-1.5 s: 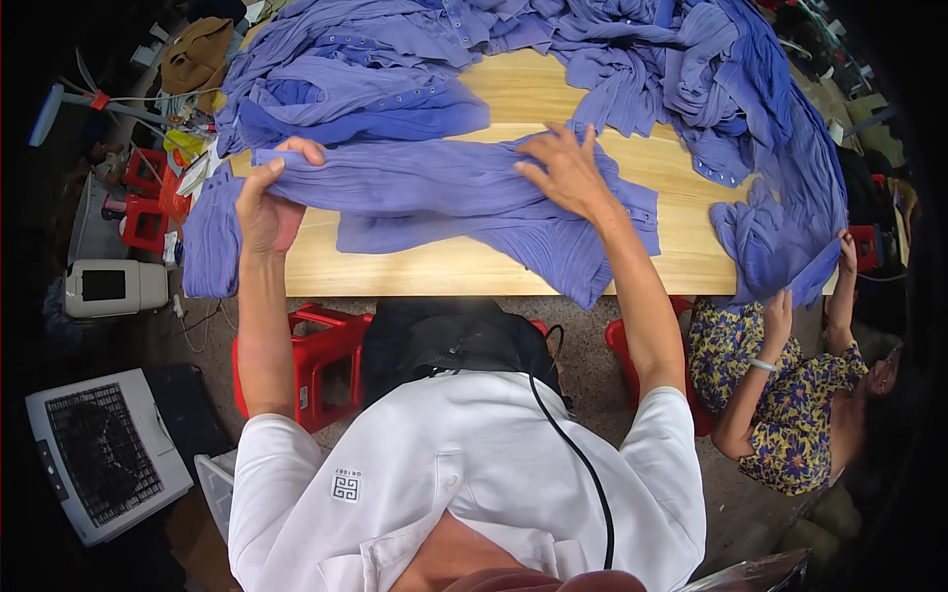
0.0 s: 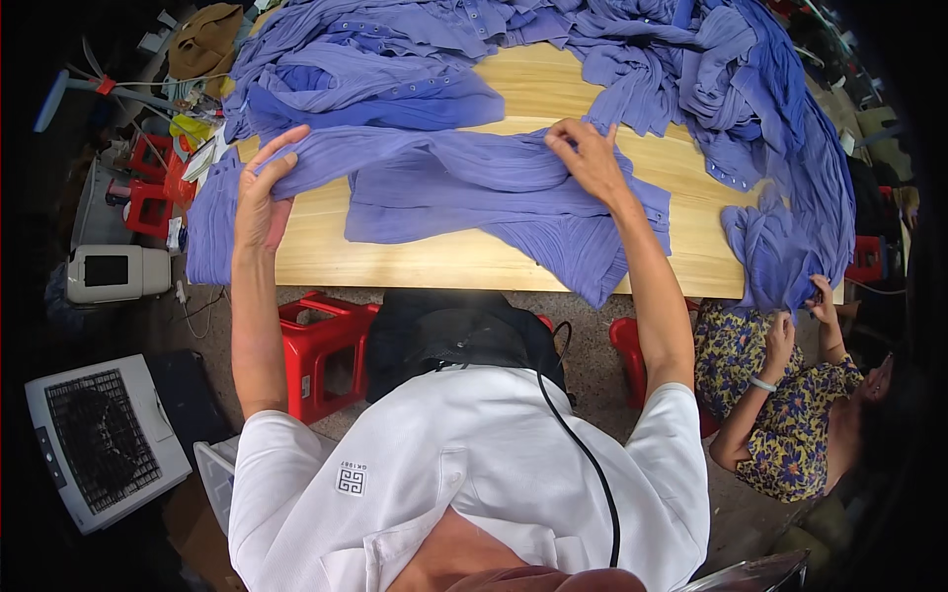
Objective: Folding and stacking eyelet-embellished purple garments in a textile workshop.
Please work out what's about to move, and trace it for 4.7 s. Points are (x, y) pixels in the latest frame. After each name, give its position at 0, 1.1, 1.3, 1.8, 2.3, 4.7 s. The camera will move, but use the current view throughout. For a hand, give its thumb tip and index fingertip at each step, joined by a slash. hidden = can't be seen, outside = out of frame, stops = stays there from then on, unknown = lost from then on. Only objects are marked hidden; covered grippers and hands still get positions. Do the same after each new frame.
purple ribbed garment: (496, 189) (485, 194) (487, 191) (494, 185) (509, 198) (334, 176)
left hand: (287, 153)/(301, 127) (360, 170)/(361, 151) (368, 158)/(362, 135) (394, 175)/(354, 177) (369, 192)/(360, 178) (295, 194)/(321, 161)
right hand: (546, 144)/(549, 141) (564, 150)/(598, 150) (579, 147)/(609, 150) (520, 209)/(540, 156) (438, 209)/(457, 159) (348, 178)/(355, 155)

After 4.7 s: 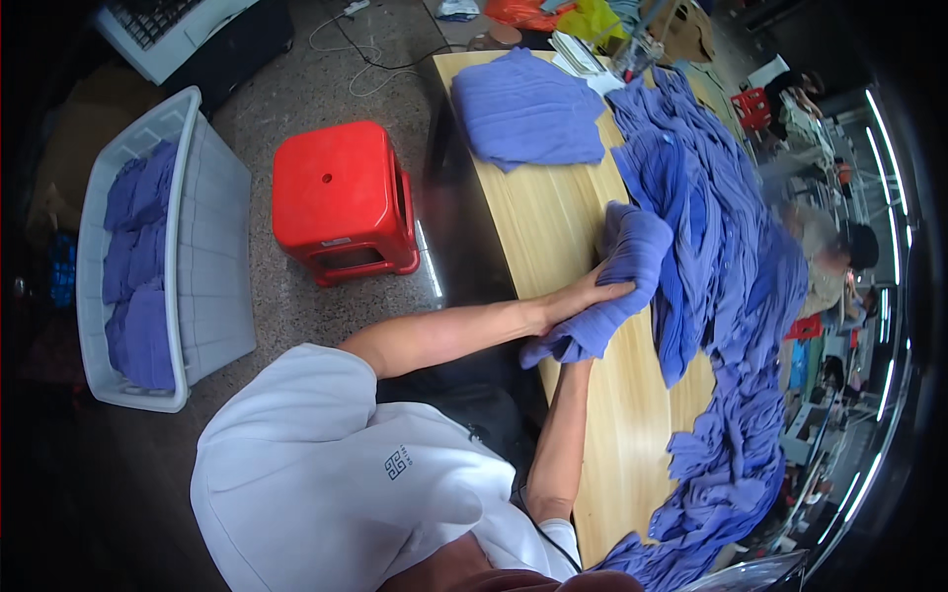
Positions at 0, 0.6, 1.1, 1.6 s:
purple ribbed garment: (619, 278) (533, 110) (531, 100) (541, 104)
left hand: (634, 284)/(632, 263) (514, 173)/(531, 171) (537, 144)/(500, 111) (507, 125)/(468, 106)
right hand: (614, 286)/(622, 272) (493, 124)/(511, 87) (520, 100)/(526, 83) (530, 77)/(537, 83)

